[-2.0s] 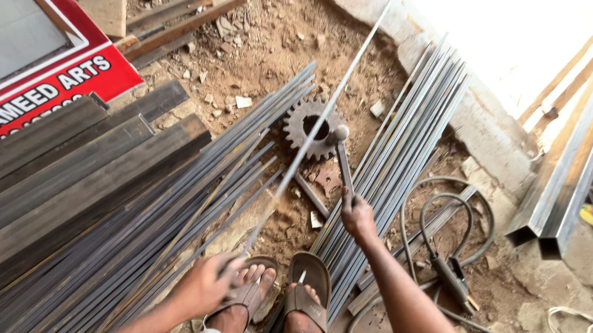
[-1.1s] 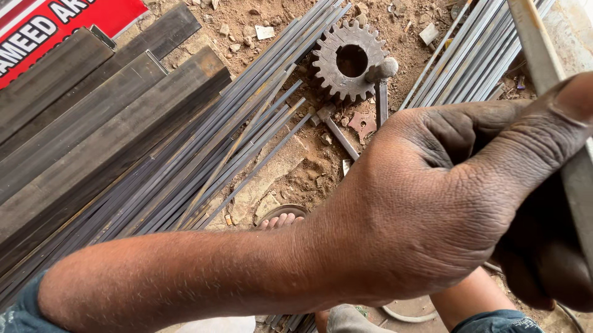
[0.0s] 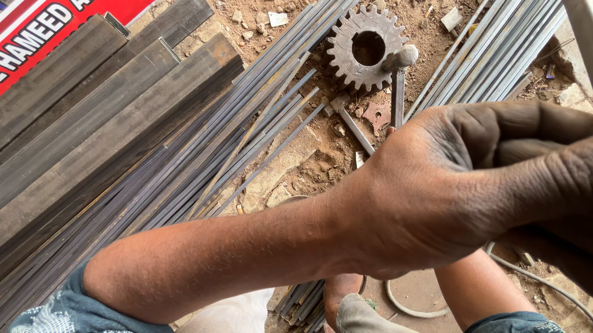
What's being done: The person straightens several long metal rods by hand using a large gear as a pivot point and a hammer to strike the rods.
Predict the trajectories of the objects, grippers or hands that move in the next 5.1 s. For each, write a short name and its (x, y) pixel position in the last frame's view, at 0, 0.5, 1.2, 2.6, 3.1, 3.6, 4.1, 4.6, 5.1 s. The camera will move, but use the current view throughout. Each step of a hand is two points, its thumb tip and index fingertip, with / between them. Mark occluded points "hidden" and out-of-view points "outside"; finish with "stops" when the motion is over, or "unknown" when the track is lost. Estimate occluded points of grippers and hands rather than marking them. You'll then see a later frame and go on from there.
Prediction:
ball-peen hammer: (397, 97) (407, 73) (446, 61) (383, 87) (385, 63) (391, 108) (390, 109) (475, 46) (470, 36)
long grey metal rod: (582, 32) (510, 50) (325, 114) outside outside (305, 97) (320, 94) (299, 130) (300, 119)
left hand: (527, 174)/(557, 174) (484, 96)/(504, 118) (241, 253)/(233, 256) outside (492, 59)/(530, 91) (215, 238)/(208, 244) (286, 146)/(280, 163) (312, 216)/(297, 205) (311, 214)/(298, 206)
right hand: (398, 154)/(392, 167) (390, 140)/(386, 153) (434, 106)/(421, 121) (392, 159)/(386, 172) (382, 151)/(379, 166) (389, 135)/(383, 156) (389, 139)/(381, 159) (456, 97)/(433, 111) (461, 66)/(443, 92)

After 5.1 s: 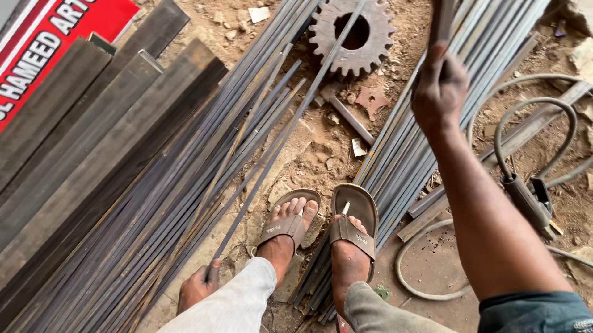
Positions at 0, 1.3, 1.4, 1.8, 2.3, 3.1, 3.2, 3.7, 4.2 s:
ball-peen hammer: (442, 23) (390, 84) (385, 89) (387, 91) (374, 49) (393, 87) (392, 89) (394, 95) (450, 29)
long grey metal rod: (295, 120) (304, 100) (309, 100) (342, 81) (433, 63) (313, 108) (305, 118) (310, 112) (298, 129)
left hand: (314, 212)/(302, 204) (285, 144)/(277, 154) (285, 153)/(283, 149) (340, 112)/(345, 130) (403, 25)/(450, 52) (279, 181)/(280, 189) (276, 187)/(270, 206) (304, 128)/(304, 140) (226, 249)/(220, 276)
right hand: (436, 54)/(424, 81) (389, 110)/(388, 138) (389, 113)/(389, 140) (387, 120)/(386, 145) (386, 135)/(388, 139) (391, 120)/(388, 142) (390, 118)/(391, 144) (391, 123)/(387, 145) (429, 71)/(419, 92)

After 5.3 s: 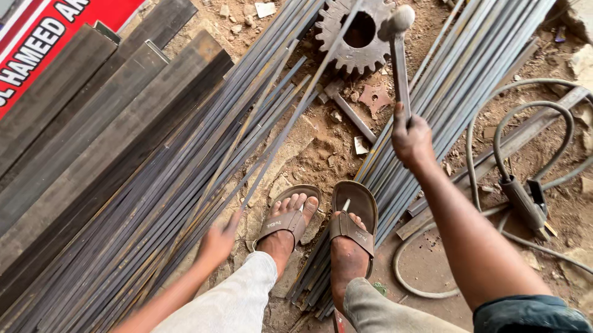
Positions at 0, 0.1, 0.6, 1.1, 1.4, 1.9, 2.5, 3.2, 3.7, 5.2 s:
ball-peen hammer: (400, 76) (392, 88) (385, 94) (376, 53) (370, 49) (387, 66) (380, 91) (443, 38) (394, 92) (396, 96)
long grey metal rod: (298, 111) (297, 119) (332, 90) (504, 62) (523, 1) outside (365, 65) (347, 74) (366, 33) hidden
left hand: (253, 200)/(252, 202) (265, 169)/(266, 179) (314, 140)/(315, 147) outside/(499, 40) outside (440, 93)/(493, 93) (357, 103)/(362, 116) (343, 89)/(342, 100) (333, 94)/(319, 103) outside/(62, 326)
right hand: (397, 105)/(394, 131) (390, 118)/(386, 136) (385, 124)/(384, 148) (384, 122)/(382, 142) (381, 123)/(380, 141) (388, 132)/(387, 150) (371, 122)/(372, 137) (413, 103)/(398, 117) (393, 125)/(390, 151) (388, 124)/(388, 148)

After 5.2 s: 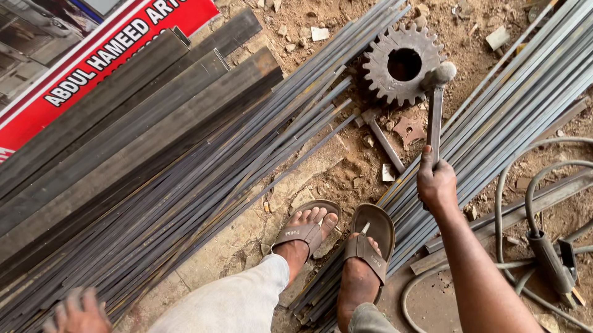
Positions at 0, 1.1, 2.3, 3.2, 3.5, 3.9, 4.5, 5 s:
ball-peen hammer: (435, 122) (480, 238) (479, 265) outside outside outside outside (544, 176)
small bunch of thin metal rods: hidden hidden (453, 187) (450, 172) (485, 129) (460, 122) (483, 97) (483, 97)
left hand: (107, 301)/(91, 283) (379, 182)/(366, 164) (368, 307)/(351, 270) (377, 274)/(374, 276) (434, 242)/(419, 221) (411, 237)/(387, 219) outside/(539, 56) (419, 82)/(402, 65)
right hand: (423, 148)/(419, 171) (473, 261)/(461, 281) (471, 281)/(466, 306) outside outside outside outside (591, 194)/outside

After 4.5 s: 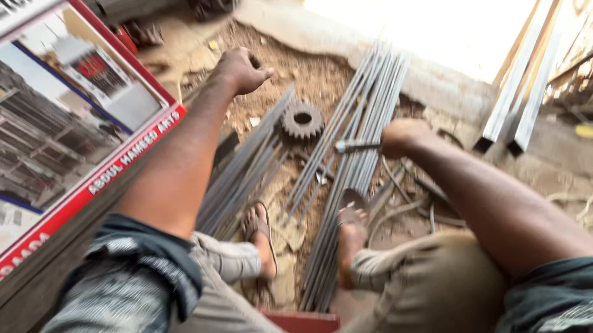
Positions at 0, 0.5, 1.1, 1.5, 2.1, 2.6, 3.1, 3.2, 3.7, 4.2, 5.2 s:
ball-peen hammer: (363, 145) (329, 119) (322, 116) (339, 120) (330, 133) (332, 140) (332, 143) (333, 144) (318, 147) (303, 66) (279, 107)
long rusty metal rod: hidden hidden hidden (301, 94) (280, 101) (250, 52) (261, 56) (261, 58) (253, 109) (260, 125) (251, 65)
left hand: (269, 70)/(254, 69) (245, 100)/(238, 98) (290, 168)/(281, 168) (270, 144)/(269, 147) (278, 159)/(274, 163) (249, 44)/(262, 63) (246, 54)/(260, 53) (247, 56)/(261, 55) (248, 136)/(259, 147) (249, 165)/(252, 180) (244, 56)/(250, 68)
right hand: (388, 149)/(395, 152) (345, 115)/(352, 110) (330, 119)/(342, 117) (351, 124)/(357, 125) (339, 141)/(355, 149) (340, 139)/(342, 147) (331, 151)/(346, 154) (332, 151)/(349, 157) (321, 160)/(325, 173) (296, 83)/(291, 91) (297, 145)/(299, 151)

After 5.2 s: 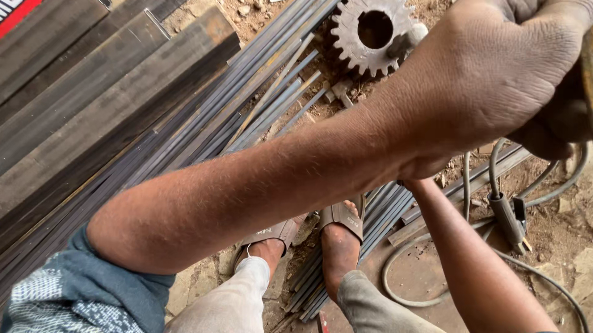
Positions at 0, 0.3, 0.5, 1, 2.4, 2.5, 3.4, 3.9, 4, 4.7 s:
ball-peen hammer: (406, 46) (417, 38) (407, 73) (538, 39) (408, 87) (406, 89) (489, 44) (443, 41) (472, 30) (502, 24)
long rusty metal rod: (587, 79) (569, 104) (426, 61) (365, 61) (403, 82) (368, 75) (330, 86) (323, 86) (318, 87) (315, 104)
left hand: (584, 10)/(569, 84) (560, 24)/(585, 61) (399, 111)/(425, 126) (338, 107)/(336, 123) (396, 124)/(409, 139) (346, 137)/(346, 141) (276, 164)/(267, 190) (265, 174)/(260, 190) (260, 182)/(254, 195) (258, 209)/(249, 217)
right hand: (400, 135)/(394, 142) (400, 132)/(393, 145) (404, 130)/(394, 148) (495, 97)/(454, 106) (403, 121)/(395, 145) (400, 123)/(394, 147) (471, 95)/(437, 113) (428, 84)/(418, 100) (466, 72)/(442, 97) (486, 68)/(458, 87)

